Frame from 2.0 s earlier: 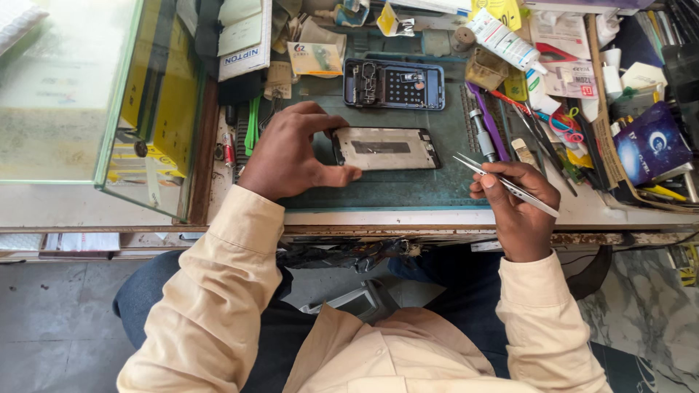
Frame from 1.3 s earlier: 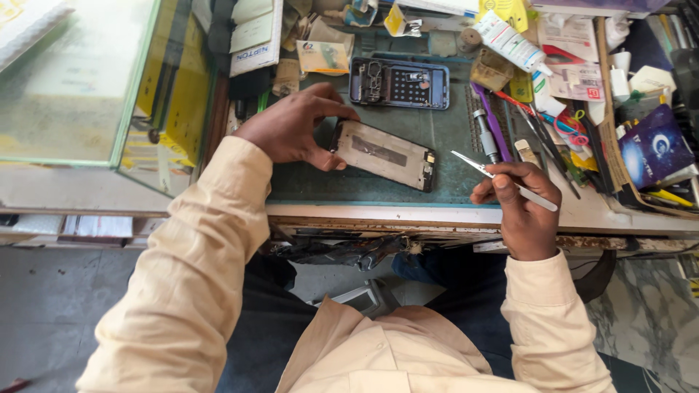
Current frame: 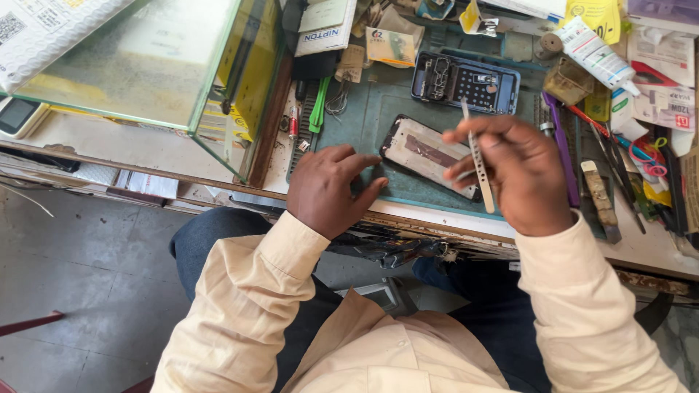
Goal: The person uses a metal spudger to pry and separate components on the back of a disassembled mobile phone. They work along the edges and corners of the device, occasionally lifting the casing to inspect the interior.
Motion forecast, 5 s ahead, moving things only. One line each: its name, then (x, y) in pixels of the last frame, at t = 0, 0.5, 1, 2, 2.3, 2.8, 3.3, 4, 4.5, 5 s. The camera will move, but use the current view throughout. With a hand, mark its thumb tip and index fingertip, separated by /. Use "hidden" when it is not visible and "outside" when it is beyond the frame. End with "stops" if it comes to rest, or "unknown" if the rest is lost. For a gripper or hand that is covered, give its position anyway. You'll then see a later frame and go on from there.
metal tweezers: (478, 158) (452, 132) (446, 139) (444, 138) (449, 135) (450, 134) (443, 138) (450, 132) stops
left hand: (382, 183)/(376, 163) (388, 188)/(386, 161) (391, 191)/(393, 160) (388, 190)/(392, 162) (388, 189)/(391, 162) (388, 189)/(392, 166) (388, 189)/(390, 162) (390, 185)/(389, 169) (391, 172)/(372, 151) (391, 166)/(375, 162)
right hand: (484, 138)/(466, 125) (416, 147)/(415, 135) (412, 153)/(414, 147) (405, 152)/(411, 147) (406, 143)/(414, 141) (408, 142)/(416, 140) (403, 144)/(412, 144) (411, 138)/(423, 139) stops

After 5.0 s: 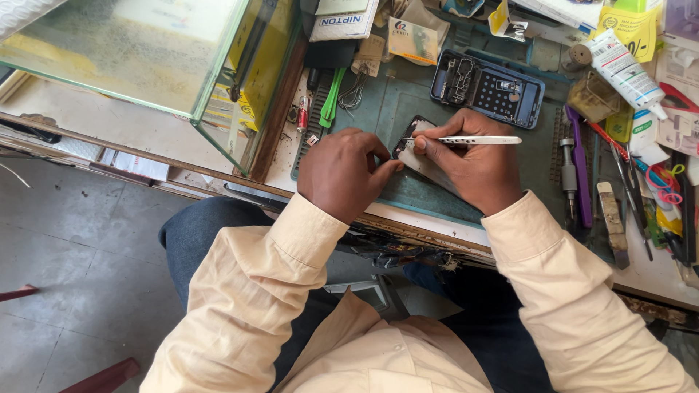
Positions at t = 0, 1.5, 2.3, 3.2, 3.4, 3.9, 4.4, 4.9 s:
metal tweezers: (465, 140) (463, 139) (477, 131) (467, 132) (469, 133) (480, 121) (464, 133) (462, 136)
left hand: (398, 168)/(382, 162) (398, 168)/(382, 162) (402, 139)/(394, 135) (378, 144)/(370, 146) (392, 152)/(381, 149) (389, 148)/(369, 154) (392, 160)/(372, 158) (391, 160)/(372, 157)
right hand: (422, 141)/(433, 142) (420, 141)/(432, 144) (434, 130)/(444, 129) (425, 136)/(434, 130) (427, 138)/(437, 133) (443, 126)/(447, 127) (427, 136)/(429, 130) (424, 138)/(428, 141)

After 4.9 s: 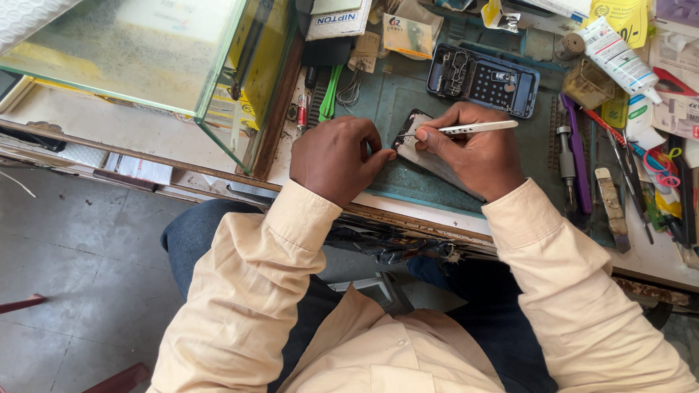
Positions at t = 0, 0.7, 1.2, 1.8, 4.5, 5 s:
metal tweezers: (460, 129) (453, 131) (450, 131) (458, 130) (440, 134) (452, 135)
left hand: (390, 155)/(372, 153) (389, 155)/(371, 152) (385, 152)/(378, 148) (385, 151)/(384, 147) (424, 45)/(429, 17) (373, 144)/(375, 136)
right hand: (423, 132)/(427, 135) (415, 139)/(420, 137) (413, 142)/(419, 141) (419, 142)/(425, 143) (403, 143)/(407, 138) (415, 140)/(420, 140)

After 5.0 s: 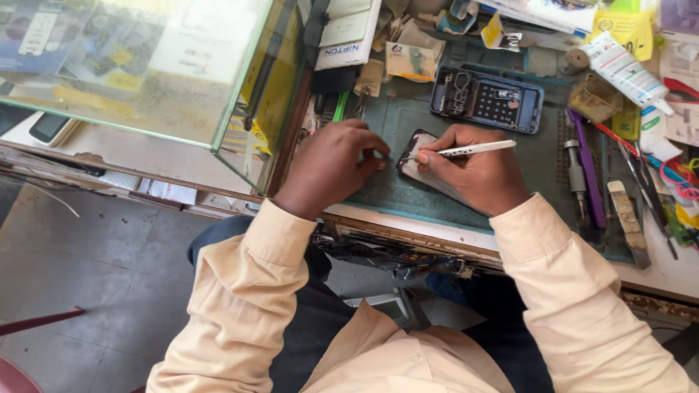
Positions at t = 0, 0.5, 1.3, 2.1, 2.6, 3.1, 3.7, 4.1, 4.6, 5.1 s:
metal tweezers: (460, 152) (464, 153) (465, 147) (470, 142) (505, 155) (547, 180) (563, 194) (592, 227) (569, 293) (520, 193)
left hand: (381, 163)/(383, 155) (386, 171)/(394, 158) (380, 169)/(400, 162) (408, 166)/(413, 135) (408, 163)/(411, 146) (419, 188)/(408, 145) (413, 188)/(412, 140) (446, 205)/(449, 161) (479, 284)/(471, 280) (410, 234)/(414, 225)
right hand: (423, 158)/(428, 157) (426, 159)/(432, 158) (428, 163)/(432, 162) (432, 161)/(436, 163) (465, 179)/(468, 182) (505, 203)/(506, 207) (516, 216)/(526, 212) (544, 228)/(545, 222) (534, 288)/(536, 279) (477, 198)/(478, 183)

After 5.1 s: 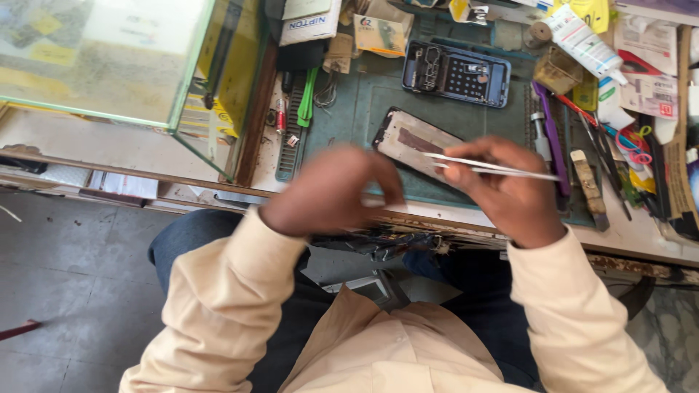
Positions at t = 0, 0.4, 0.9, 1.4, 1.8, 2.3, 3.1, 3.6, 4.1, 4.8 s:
metal tweezers: (491, 167) (443, 135) (454, 173) (476, 156) (443, 133) (440, 137) (433, 143) (437, 137) stops
left hand: (389, 213)/(392, 204) (359, 148)/(352, 134) (395, 173)/(382, 166) (365, 158)/(340, 158) (366, 153)/(348, 143) stops
right hand: (451, 174)/(452, 159) (410, 143)/(411, 130) (426, 183)/(425, 163) (445, 159)/(447, 144) (414, 129)/(411, 124) (408, 133)/(405, 128) (402, 138)/(402, 137) (406, 130)/(404, 127) stops

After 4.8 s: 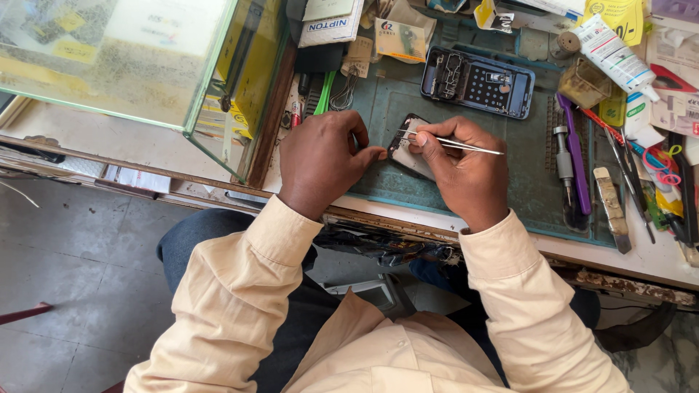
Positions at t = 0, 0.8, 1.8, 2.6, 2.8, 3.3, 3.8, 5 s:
metal tweezers: (451, 143) (450, 147) (490, 155) (478, 152) (504, 162) (553, 198) (525, 192) (502, 202)
left hand: (384, 155)/(360, 147) (391, 133)/(356, 136) (398, 144)/(358, 139) (400, 143)/(359, 138) (398, 143)/(358, 139) stops
right hand: (419, 137)/(419, 135) (417, 146)/(419, 145) (451, 163)/(451, 163) (438, 159)/(441, 157) (463, 177)/(465, 171) (508, 207)/(513, 198) (485, 197)/(486, 191) (464, 198)/(474, 191)

